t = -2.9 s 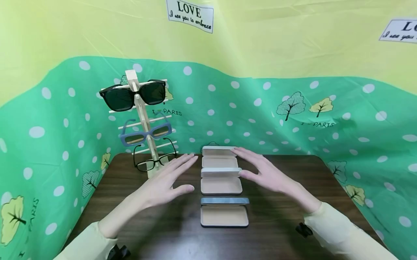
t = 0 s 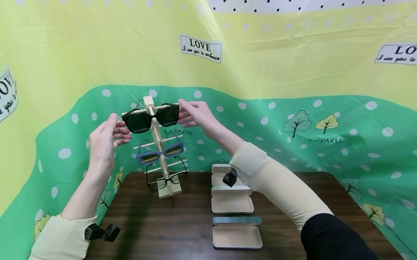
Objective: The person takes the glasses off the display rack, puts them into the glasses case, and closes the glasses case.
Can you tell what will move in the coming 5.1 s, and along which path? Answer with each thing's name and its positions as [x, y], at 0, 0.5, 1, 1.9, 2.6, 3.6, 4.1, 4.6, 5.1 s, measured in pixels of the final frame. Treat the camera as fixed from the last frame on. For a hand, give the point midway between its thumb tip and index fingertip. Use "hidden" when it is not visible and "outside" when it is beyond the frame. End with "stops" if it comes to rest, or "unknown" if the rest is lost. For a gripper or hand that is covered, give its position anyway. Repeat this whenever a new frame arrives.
black sunglasses: [152, 117] [152, 118] [153, 117] [184, 136] [211, 160] [228, 190] [232, 196] [234, 200] [234, 202]
left hand: [126, 120] [130, 119] [128, 118] [158, 134] [191, 158] [208, 187] [213, 191] [218, 195] [217, 198]
right hand: [183, 106] [180, 106] [183, 104] [215, 123] [243, 153] [258, 186] [261, 193] [262, 197] [262, 198]

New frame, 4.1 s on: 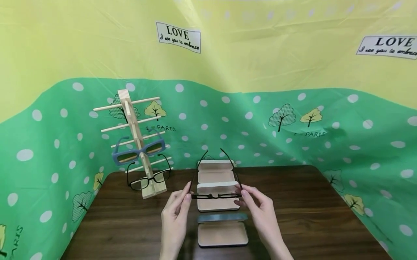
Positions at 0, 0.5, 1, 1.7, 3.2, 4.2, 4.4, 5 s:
left hand: [195, 190] [201, 194] [201, 197] stops

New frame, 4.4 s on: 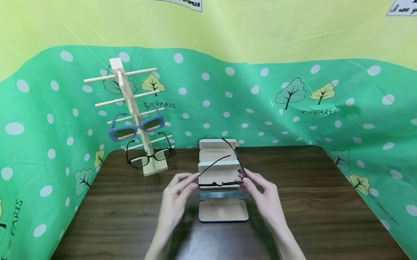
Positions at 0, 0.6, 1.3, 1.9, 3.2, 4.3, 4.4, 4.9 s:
right hand: [250, 175] [248, 177] [250, 176] [249, 176] [247, 179] [246, 183] stops

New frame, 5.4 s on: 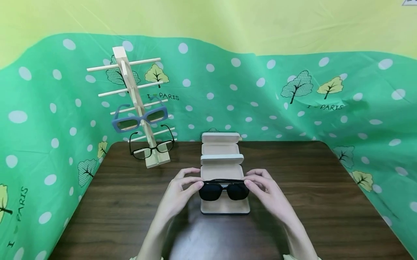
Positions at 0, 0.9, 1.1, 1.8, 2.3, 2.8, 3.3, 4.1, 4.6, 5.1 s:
black sunglasses: [224, 189] [226, 204] [225, 205] [226, 202] stops
left hand: [209, 183] [213, 198] [213, 199] [213, 197] [211, 195] stops
right hand: [249, 183] [250, 199] [250, 199] [250, 197] [252, 198] [253, 196] stops

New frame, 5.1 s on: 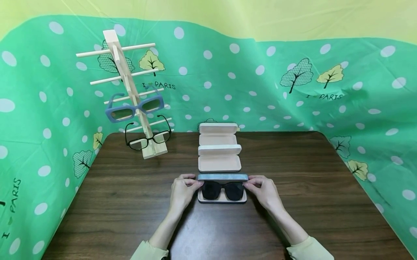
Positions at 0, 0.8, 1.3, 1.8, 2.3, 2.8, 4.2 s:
right hand: [252, 186] [253, 186] [253, 186] [254, 186] [256, 185] [258, 178] [246, 183]

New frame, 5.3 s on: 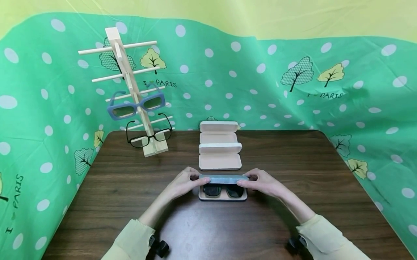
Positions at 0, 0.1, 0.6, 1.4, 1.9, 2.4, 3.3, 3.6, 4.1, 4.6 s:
left hand: [211, 179] [211, 179] [212, 183] [212, 184] [212, 183] [212, 184] [215, 192] stops
right hand: [248, 181] [248, 181] [247, 183] [247, 183] [247, 184] [247, 186] [246, 191] stops

